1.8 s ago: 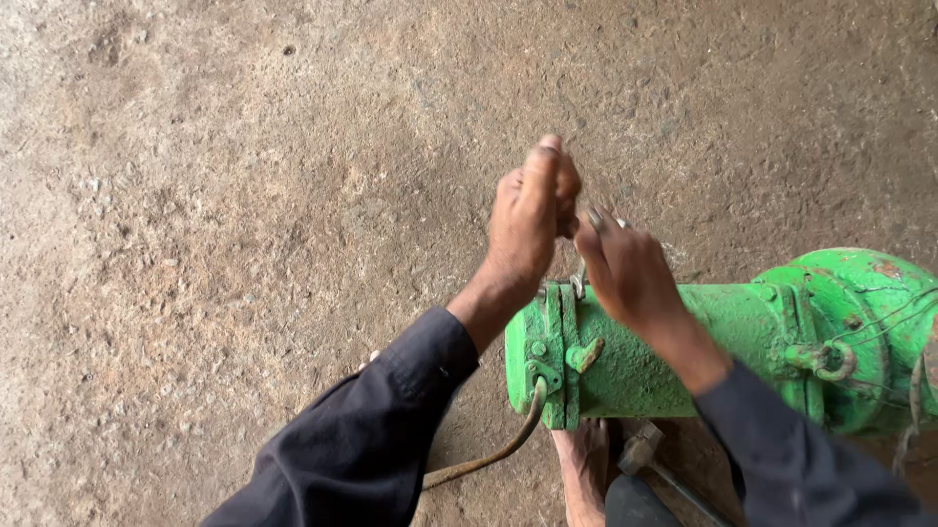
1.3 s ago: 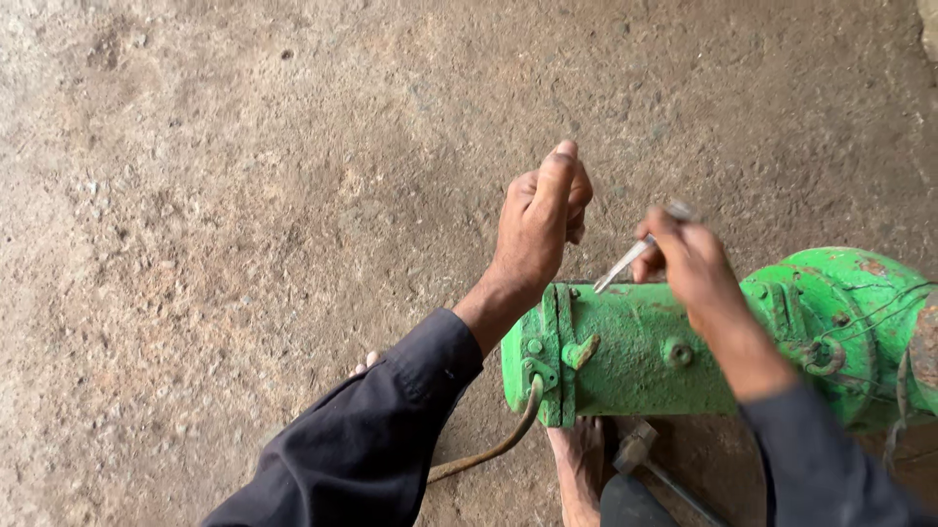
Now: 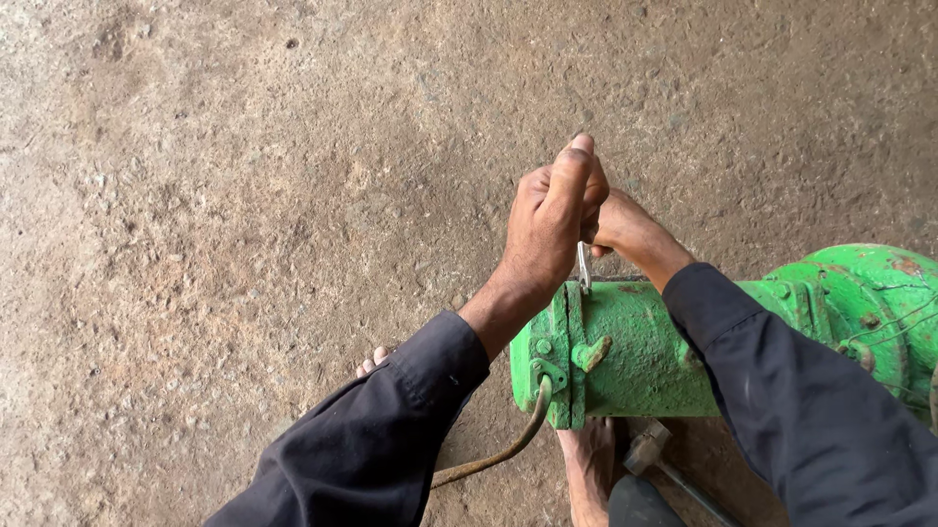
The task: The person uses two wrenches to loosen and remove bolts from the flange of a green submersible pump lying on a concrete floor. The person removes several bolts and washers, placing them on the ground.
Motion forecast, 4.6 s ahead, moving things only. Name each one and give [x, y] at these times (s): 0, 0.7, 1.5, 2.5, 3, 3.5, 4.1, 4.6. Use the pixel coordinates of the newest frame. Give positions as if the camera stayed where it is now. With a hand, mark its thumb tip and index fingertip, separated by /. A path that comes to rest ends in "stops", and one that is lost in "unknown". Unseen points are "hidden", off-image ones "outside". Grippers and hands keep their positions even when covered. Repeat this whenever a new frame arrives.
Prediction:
silver open-end wrench: [583, 256] [613, 248] [652, 237] [597, 241] [615, 349] [626, 242] [582, 255] [584, 256]
right hand: [546, 200]/[569, 227] [580, 247]/[587, 242] [675, 189]/[651, 223] [605, 209]/[601, 229] [621, 380]/[619, 355] [636, 203]/[624, 234] [559, 198]/[575, 226] [555, 210]/[574, 225]

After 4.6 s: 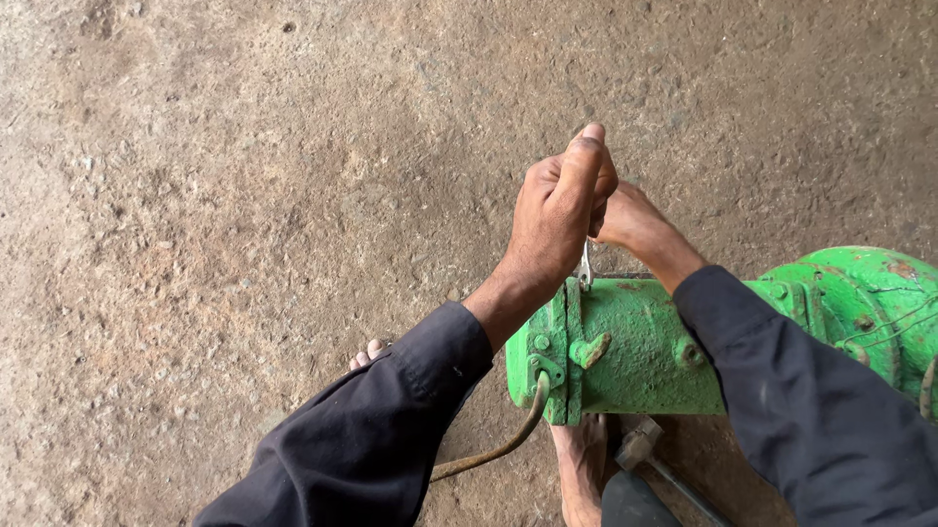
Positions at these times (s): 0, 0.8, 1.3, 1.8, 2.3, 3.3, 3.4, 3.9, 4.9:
silver open-end wrench: [586, 253] [612, 250] [629, 341] [636, 233] [588, 265] [619, 344] [646, 331] [687, 238] [593, 250]
left hand: [585, 133]/[584, 205] [575, 137]/[573, 206] [558, 131]/[560, 197] [584, 135]/[588, 207] [582, 126]/[591, 200] [569, 124]/[570, 194] [554, 121]/[562, 191] [553, 119]/[563, 187] [561, 117]/[566, 186]
right hand: [559, 206]/[578, 222] [601, 258]/[607, 255] [639, 356]/[645, 341] [650, 190]/[635, 223] [574, 185]/[580, 217] [635, 378]/[629, 357] [680, 354]/[658, 340] [737, 222]/[702, 232] [564, 193]/[579, 214]

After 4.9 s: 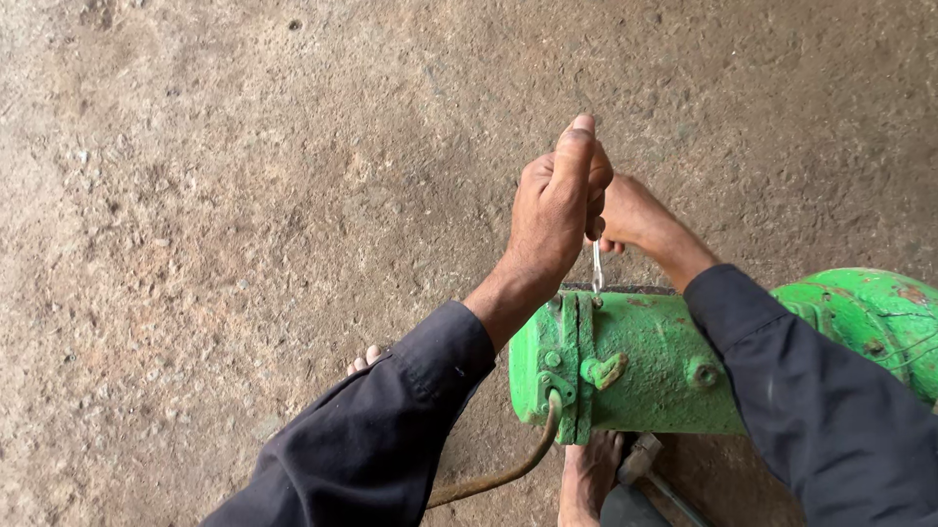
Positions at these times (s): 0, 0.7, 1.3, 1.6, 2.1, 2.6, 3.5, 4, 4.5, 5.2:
silver open-end wrench: [596, 258] [592, 258] [597, 261] [634, 267] [613, 357] [671, 340] [652, 232] [595, 210] [610, 208] [707, 299]
long silver ring wrench: hidden hidden hidden hidden hidden [553, 265] [539, 272] [532, 274] [536, 273] [548, 275]
left hand: [576, 125]/[578, 194] [579, 127]/[576, 199] [572, 125]/[574, 199] [583, 138]/[585, 211] [589, 138]/[581, 209] [541, 113]/[555, 179] [535, 118]/[537, 183] [536, 118]/[536, 183] [541, 124]/[549, 188] [611, 269]/[571, 313]
right hand: [569, 200]/[584, 222] [580, 226]/[587, 235] [585, 212]/[591, 207] [654, 227]/[655, 227] [611, 404]/[629, 400] [691, 353]/[704, 344] [645, 237]/[632, 233] [585, 218]/[576, 215] [597, 215]/[586, 212] [710, 329]/[699, 311]

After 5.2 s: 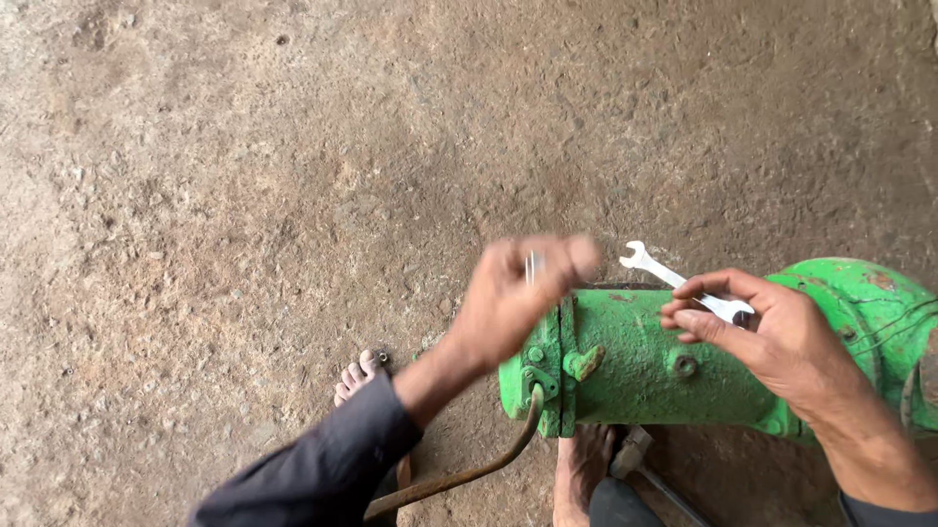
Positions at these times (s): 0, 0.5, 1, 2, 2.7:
silver open-end wrench: [686, 287] [661, 269] [607, 249] [613, 358] [612, 224]
long silver ring wrench: [531, 271] [553, 392] [550, 398] [549, 411] [558, 371]
left hand: [582, 258]/[548, 305] [591, 526]/[576, 514] [580, 512]/[565, 508] [533, 373]/[523, 333] [384, 362]/[381, 342]
right hand: [690, 317]/[679, 299] [682, 254]/[669, 269] [606, 212]/[609, 245] [622, 394]/[614, 374] [622, 191]/[612, 208]

